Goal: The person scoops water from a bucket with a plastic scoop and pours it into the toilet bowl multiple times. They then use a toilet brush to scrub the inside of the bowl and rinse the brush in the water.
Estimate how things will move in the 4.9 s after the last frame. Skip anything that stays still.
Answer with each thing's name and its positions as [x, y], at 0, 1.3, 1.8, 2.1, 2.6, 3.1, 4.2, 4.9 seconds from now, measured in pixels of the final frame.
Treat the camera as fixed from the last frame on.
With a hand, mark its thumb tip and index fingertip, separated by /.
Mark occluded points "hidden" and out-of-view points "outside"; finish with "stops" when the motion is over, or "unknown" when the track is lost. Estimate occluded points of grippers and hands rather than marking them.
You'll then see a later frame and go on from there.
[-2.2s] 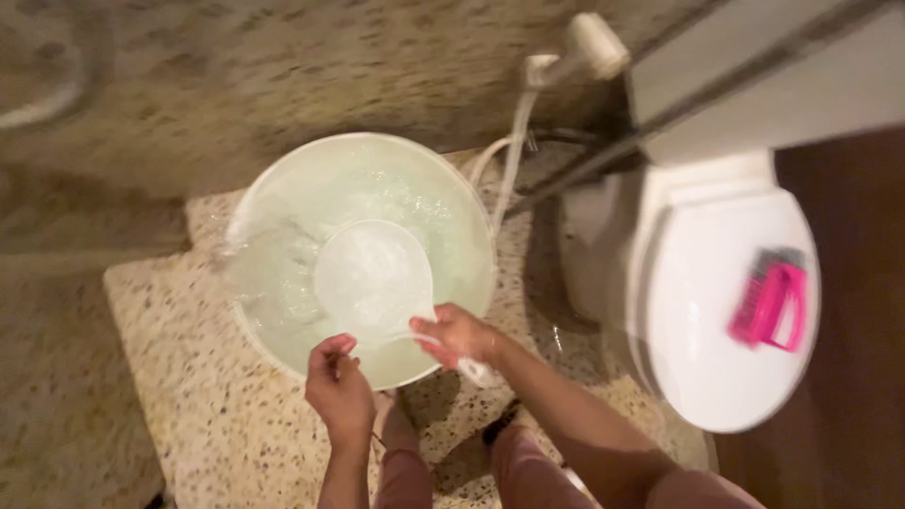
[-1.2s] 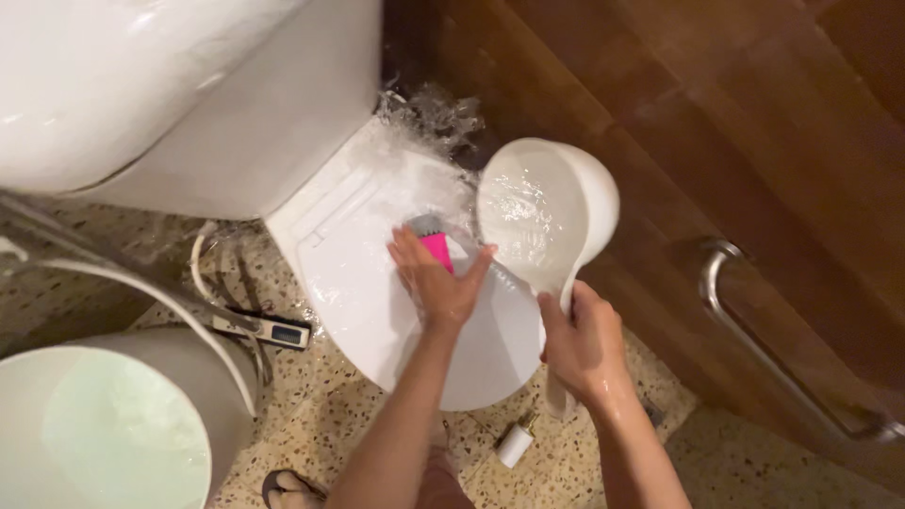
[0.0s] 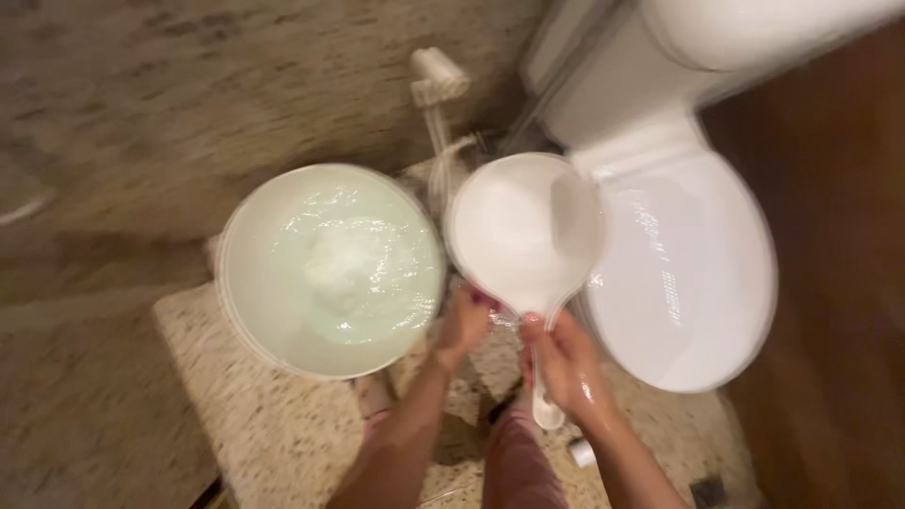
white plastic water scoop: [526, 236] [533, 358] outside outside outside outside [399, 249] [363, 260]
pink scrub brush: [485, 300] [459, 394] [804, 163] [778, 23] outside outside stops
left hand: [491, 294]/[494, 295] [463, 404]/[465, 375] [794, 182]/[766, 170] [758, 58]/[728, 44] outside [760, 140]/[871, 43] [339, 306]/[336, 273] [332, 270]/[315, 257]
right hand: [529, 319]/[520, 327] [588, 449]/[584, 469] outside outside outside outside [429, 316]/[436, 305] [387, 318]/[382, 321]

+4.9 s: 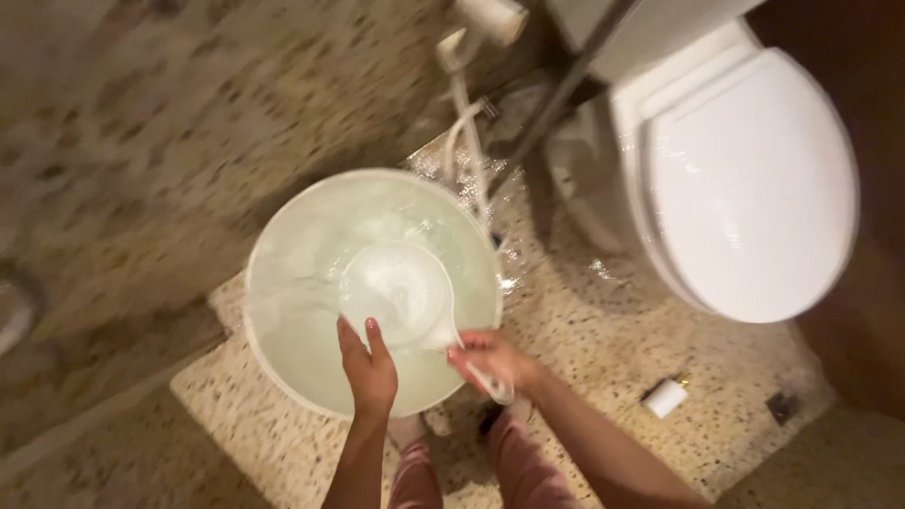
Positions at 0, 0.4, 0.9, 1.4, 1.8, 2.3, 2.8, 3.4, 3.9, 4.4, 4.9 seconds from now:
white plastic water scoop: [399, 298] [779, 193] outside outside outside [891, 407] [863, 395] [878, 379] [904, 273] [507, 227] [424, 221]
white toilet lid: [749, 187] [749, 187] [749, 187] [749, 187] [749, 187] [759, 167] [765, 170] outside outside outside outside
left hand: [371, 322]/[347, 311] [636, 215]/[617, 193] [827, 298]/[850, 221] [790, 335]/[835, 335] [782, 309]/[797, 315] [746, 326]/[776, 320] [742, 309]/[791, 308] outside outside [476, 195]/[495, 147] [350, 342]/[342, 324]
right hand: [448, 351]/[444, 356] [748, 282]/[722, 274] outside outside [889, 462]/[891, 454] [845, 446]/[835, 438] [827, 430]/[812, 420] [831, 419]/[817, 406] [843, 364]/[826, 341] [554, 313]/[552, 299] [453, 254]/[451, 240]

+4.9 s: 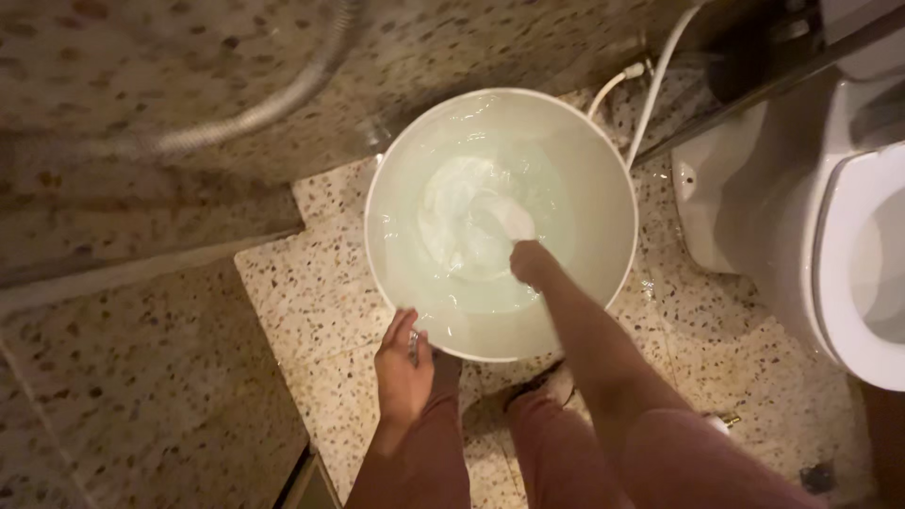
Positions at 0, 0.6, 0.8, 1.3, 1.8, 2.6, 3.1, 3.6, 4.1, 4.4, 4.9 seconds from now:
white plastic water scoop: [495, 226] [708, 333] outside hidden outside outside outside outside outside [671, 288] [514, 219]
white toilet lid: [870, 113] [870, 113] [870, 113] [870, 113] outside outside outside outside outside outside outside
left hand: [416, 334]/[410, 313] [608, 344]/[576, 271] outside outside outside outside outside outside outside [687, 302]/[700, 251] [492, 329]/[460, 300]
right hand: [515, 267]/[515, 252] [712, 499]/outside outside outside outside outside outside outside outside [749, 390]/[741, 355] [537, 259]/[543, 261]

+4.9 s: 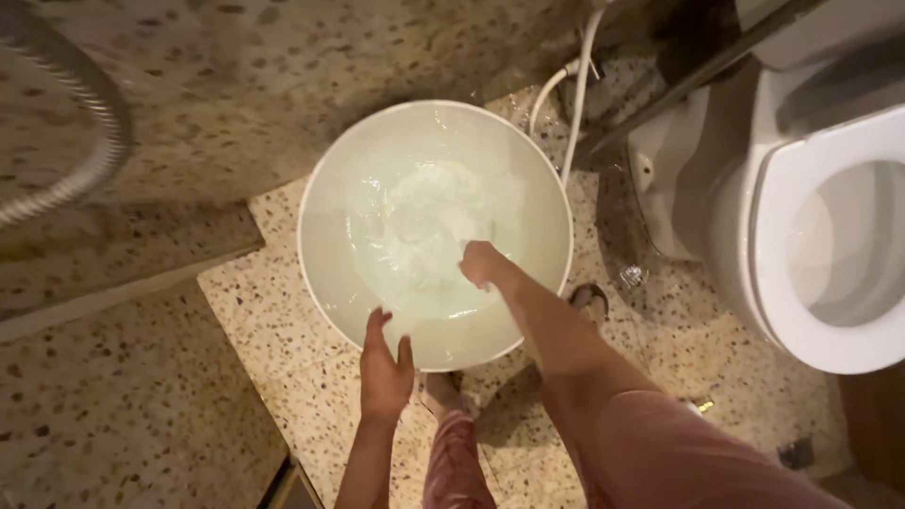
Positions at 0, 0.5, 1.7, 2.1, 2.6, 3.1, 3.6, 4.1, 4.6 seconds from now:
white plastic water scoop: [441, 230] [558, 296] outside [505, 287] [491, 265] [595, 335] outside outside outside
white toilet lid: [846, 92] [846, 92] [846, 92] [846, 92] [846, 92] [846, 92] [846, 92] [846, 92] outside
white toilet seat ring: [841, 243] [841, 243] [841, 243] [841, 243] [841, 243] [841, 243] [847, 262] outside outside
left hand: [403, 341]/[375, 316] [538, 321]/[515, 303] [827, 315]/[840, 297] [495, 352]/[481, 317] [455, 344]/[425, 314] [566, 358]/[537, 318] [854, 429]/[871, 371] outside outside
right hand: [463, 266]/[471, 268] [602, 390]/[598, 368] outside [564, 318]/[559, 312] [506, 303]/[508, 300] [659, 431]/[648, 438] outside outside outside

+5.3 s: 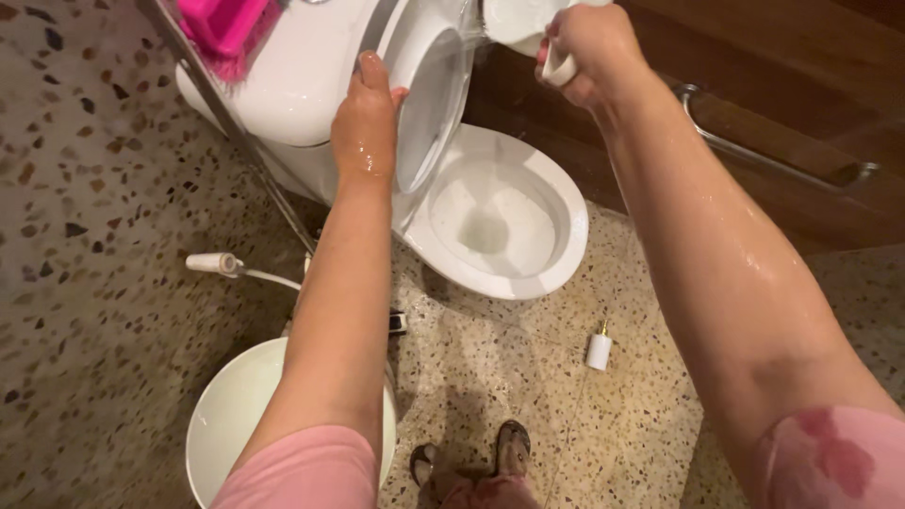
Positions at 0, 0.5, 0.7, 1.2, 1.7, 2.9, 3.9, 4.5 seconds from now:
white plastic water scoop: [526, 23] [556, 104] [534, 132] [433, 342] [348, 348] [574, 168] [218, 429] hidden
white toilet lid: [379, 49] [411, 112] [418, 114] [375, 57] stops
white toilet seat ring: [428, 99] [439, 111] [446, 113] [410, 132] stops
left hand: [405, 89]/[367, 56] [404, 74]/[375, 63] [405, 70]/[397, 72] [319, 358]/[292, 331] [350, 469]/[311, 472] [510, 224]/[493, 212] [242, 411]/[245, 383] [280, 277]/[233, 186]
right hand: [559, 35]/[558, 29] [545, 148]/[545, 160] [526, 197]/[531, 199] [474, 417]/[467, 389] [386, 363]/[382, 344] [610, 249]/[607, 211] [262, 374]/[262, 387] [323, 211]/[320, 190]

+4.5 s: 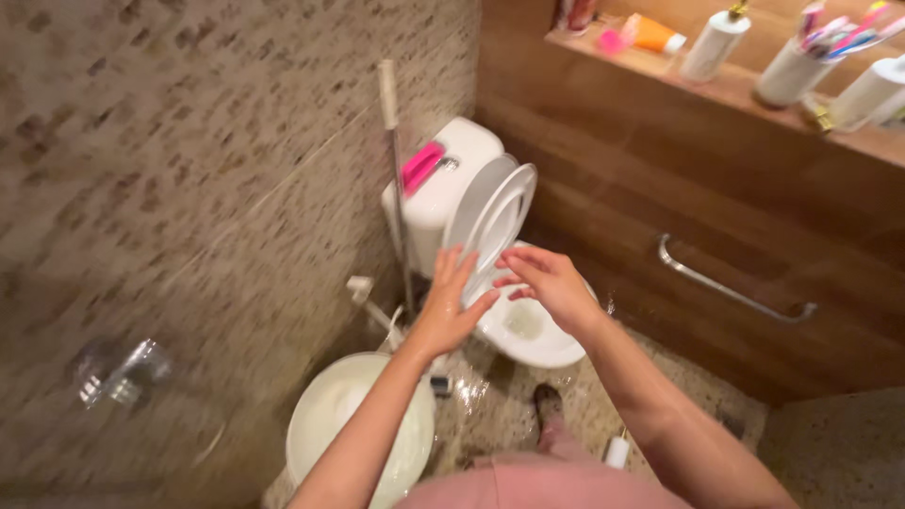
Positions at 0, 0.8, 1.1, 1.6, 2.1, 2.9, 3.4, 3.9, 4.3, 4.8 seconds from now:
white toilet lid: [474, 205] [474, 205] [474, 205] [541, 230] [584, 284] [576, 304] [576, 304] [576, 304] [576, 304] [568, 316]
white toilet seat ring: [502, 223] [502, 223] [502, 223] [567, 226] hidden hidden hidden hidden hidden hidden
gray toilet brush: hidden hidden [545, 143] [545, 143] [545, 143] hidden hidden [520, 204] [564, 179] [663, 179]
left hand: [488, 289]/[470, 251] [532, 137]/[531, 125] [534, 134]/[529, 131] [537, 136]/[532, 133] [546, 223]/[542, 216] [542, 225]/[533, 209] [542, 225]/[533, 211] [531, 220]/[526, 208] [540, 236]/[534, 221] [639, 303]/[640, 283]
right hand: [517, 260]/[506, 256] [583, 198]/[580, 190] [552, 199]/[547, 198] [565, 175]/[557, 188] [591, 242]/[590, 238] [507, 229]/[501, 221] [499, 242]/[497, 241] [507, 223]/[511, 228] [564, 223]/[562, 221] [670, 267]/[668, 262]

